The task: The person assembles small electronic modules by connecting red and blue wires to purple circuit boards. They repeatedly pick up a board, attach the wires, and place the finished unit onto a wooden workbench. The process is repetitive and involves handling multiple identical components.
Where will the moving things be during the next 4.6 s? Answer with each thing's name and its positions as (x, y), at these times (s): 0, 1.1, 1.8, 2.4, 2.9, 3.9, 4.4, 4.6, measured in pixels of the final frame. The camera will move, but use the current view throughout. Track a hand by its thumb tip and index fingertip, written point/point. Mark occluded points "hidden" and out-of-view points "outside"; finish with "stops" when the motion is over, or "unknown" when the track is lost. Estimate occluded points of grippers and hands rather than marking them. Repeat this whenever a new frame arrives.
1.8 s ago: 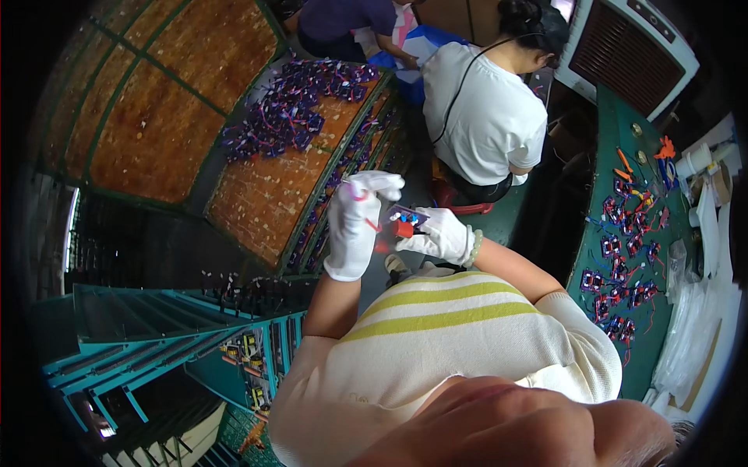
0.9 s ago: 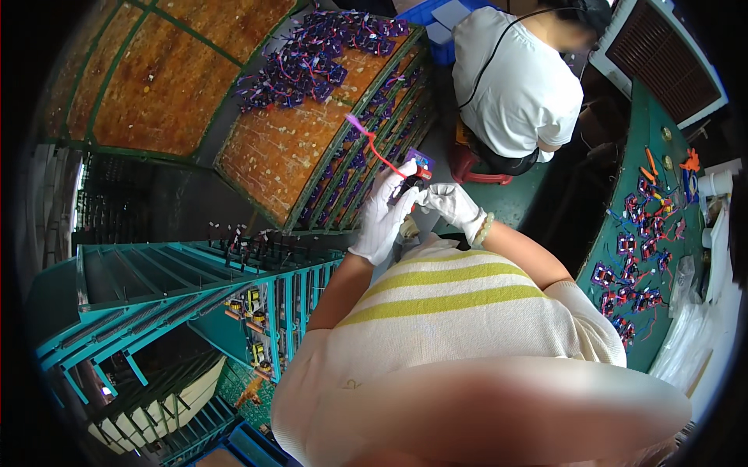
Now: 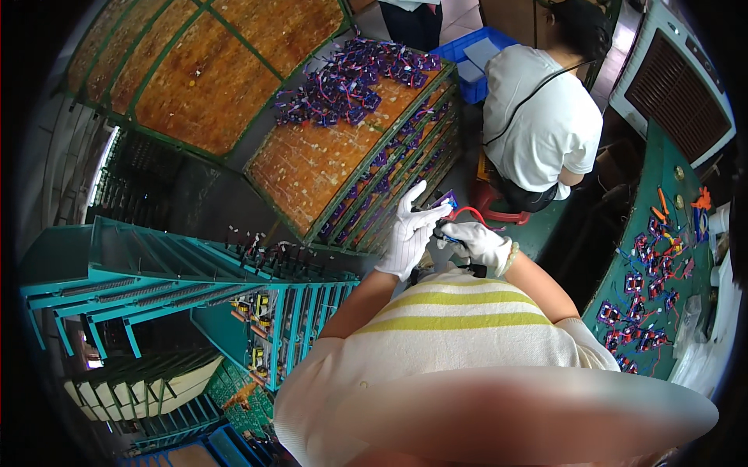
purple circuit board with wires: (443, 214) (438, 205) (458, 202) (469, 196) outside (358, 122) (361, 111) (367, 111)
left hand: (437, 222)/(447, 208) (432, 211)/(441, 199) (441, 197)/(437, 180) (390, 177)/(358, 165) (281, 153)/(279, 152) (346, 120)/(353, 101) (374, 122)/(353, 90) (373, 113)/(352, 84)
right hand: (447, 223)/(445, 247) (450, 233)/(443, 239) (472, 220)/(466, 230) (483, 212)/(478, 224) (336, 19)/(329, 29) (372, 122)/(381, 137) (380, 110)/(384, 124) (386, 123)/(391, 130)

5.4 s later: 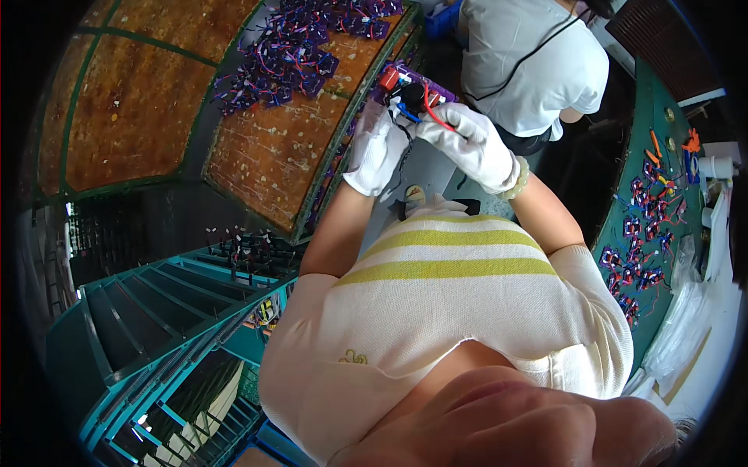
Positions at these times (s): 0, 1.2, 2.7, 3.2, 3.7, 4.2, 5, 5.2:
purple circuit board with wires: (413, 93) (491, 179) (510, 215) (508, 208) (492, 203) (484, 202) (504, 192) (504, 191)
left hand: (399, 106)/(396, 77) (491, 222)/(496, 226) (481, 230)/(494, 229) (481, 210)/(492, 211) (450, 184)/(477, 172) (459, 197)/(473, 175) (463, 167)/(497, 167) (467, 167)/(500, 165)
right hand: (433, 137)/(426, 132) (499, 184)/(515, 183) (540, 197)/(514, 194) (550, 201)/(541, 176) (518, 231)/(516, 219) (514, 206)/(499, 202) (532, 185)/(521, 200) (529, 182)/(520, 198)

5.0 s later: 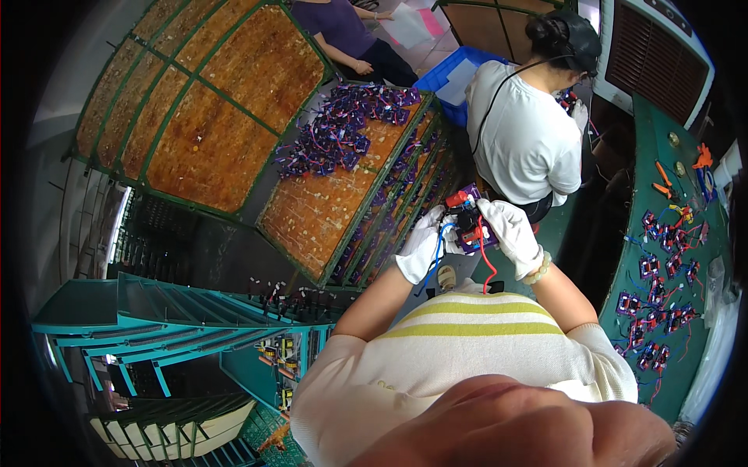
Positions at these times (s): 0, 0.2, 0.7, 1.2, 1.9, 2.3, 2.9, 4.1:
purple circuit board with wires: (470, 219) (471, 220) (454, 211) (478, 207) (548, 251) (644, 224) hidden hidden
left hand: (439, 206)/(464, 202) (443, 206)/(468, 202) (421, 206)/(445, 200) (470, 216)/(462, 208) (541, 249)/(534, 245) (502, 233)/(498, 240) (445, 244)/(445, 251) (350, 158)/(345, 163)
right hand: (485, 206)/(482, 223) (486, 206)/(484, 223) (481, 213)/(472, 202) (479, 259)/(472, 254) (567, 294)/(564, 300) (642, 226)/(639, 225) (605, 218)/(606, 215) (467, 234)/(473, 231)

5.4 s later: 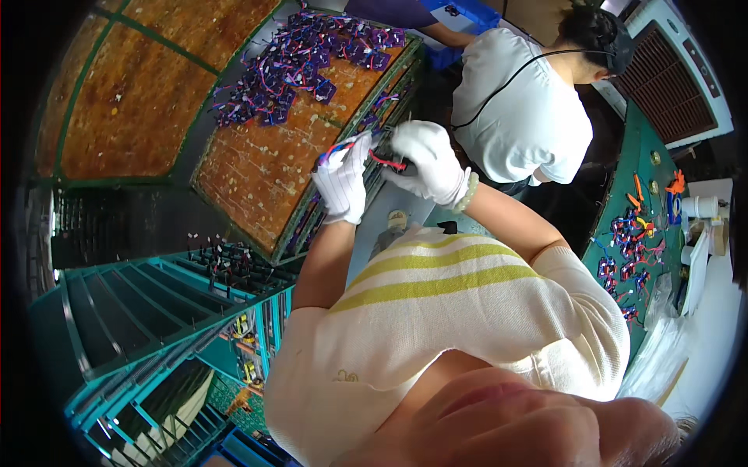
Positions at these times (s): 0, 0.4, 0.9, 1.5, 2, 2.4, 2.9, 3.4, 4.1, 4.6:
purple circuit board with wires: (386, 149) (387, 167) (380, 174) (413, 169) (352, 235) (374, 211) (340, 201) (343, 202) (339, 187) (336, 202)
left hand: (366, 144)/(366, 139) (346, 147)/(355, 146) (350, 151)/(355, 150) (357, 169)/(344, 173) (369, 203)/(356, 208) (349, 159)/(363, 182) (350, 163)/(349, 179) (346, 163)/(343, 173) (256, 170)/(262, 192) (283, 169)/(280, 174)
right hand: (399, 174)/(390, 143) (409, 165)/(401, 129) (389, 170)/(374, 141) (365, 136)/(361, 161) (396, 153)/(362, 145) (364, 134)/(351, 126) (369, 154)/(343, 138) (369, 169)/(351, 152) (377, 198)/(357, 173) (350, 194)/(349, 196)

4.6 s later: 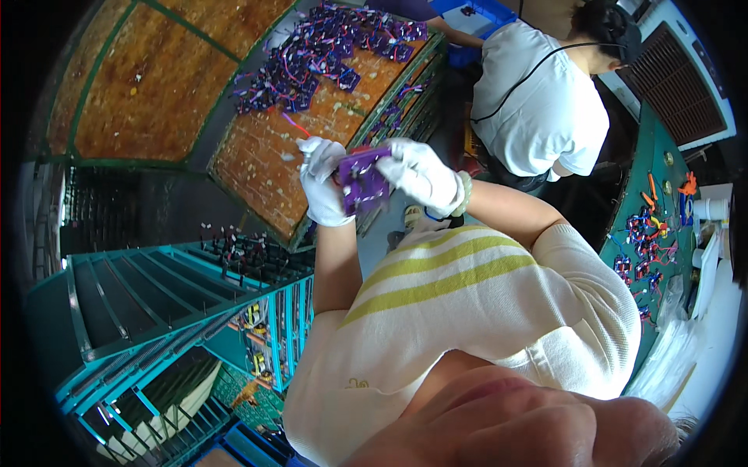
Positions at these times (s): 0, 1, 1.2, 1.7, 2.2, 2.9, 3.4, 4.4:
purple circuit board with wires: (365, 180) (398, 147) (404, 144) (416, 140) (392, 126) (399, 123) (416, 120) (669, 263)
left hand: (310, 148)/(307, 152) (388, 129)/(361, 124) (398, 127)/(387, 123) (386, 124)/(388, 115) (358, 119)/(362, 111) (389, 133)/(372, 114) (389, 121)/(399, 106) (506, 119)/(520, 138)
right hand: (383, 168)/(380, 172) (405, 117)/(405, 123) (416, 118)/(411, 119) (431, 108)/(417, 108) (406, 134)/(420, 121) (426, 122)/(419, 115) (433, 137)/(432, 87) (652, 249)/(647, 251)

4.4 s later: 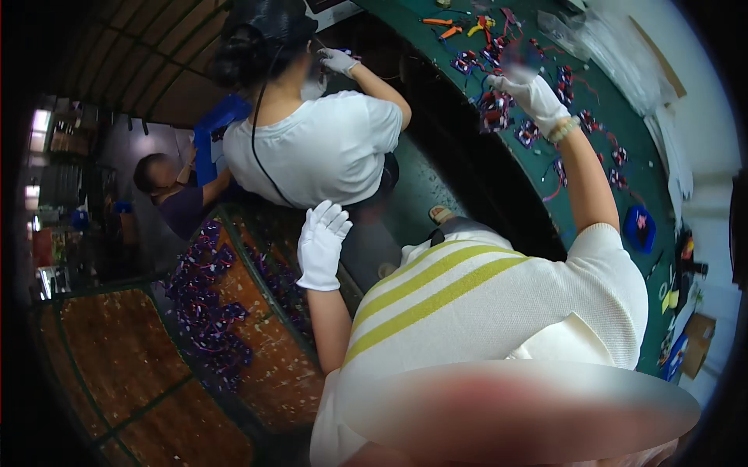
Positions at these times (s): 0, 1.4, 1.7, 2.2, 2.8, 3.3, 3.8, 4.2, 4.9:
purple circuit board with wires: hidden hidden (233, 336) (243, 357) (224, 372) (307, 340) (313, 338) (268, 365) (265, 365)
left hand: (306, 215)/(328, 205) (323, 376)/(313, 351) (293, 427)/(274, 411) (272, 362)/(246, 387) (237, 364)/(202, 372) (296, 346)/(297, 313) (307, 338)/(299, 316) (282, 353)/(279, 369) (276, 352)/(279, 374)
right hand: (494, 80)/(495, 82) (430, 286)/(425, 286) (336, 364)/(328, 360) (214, 342)/(231, 346) (259, 351)/(257, 356) (247, 329)/(244, 331) (275, 336)/(260, 349) (264, 315)/(280, 334) (312, 343)/(329, 347)

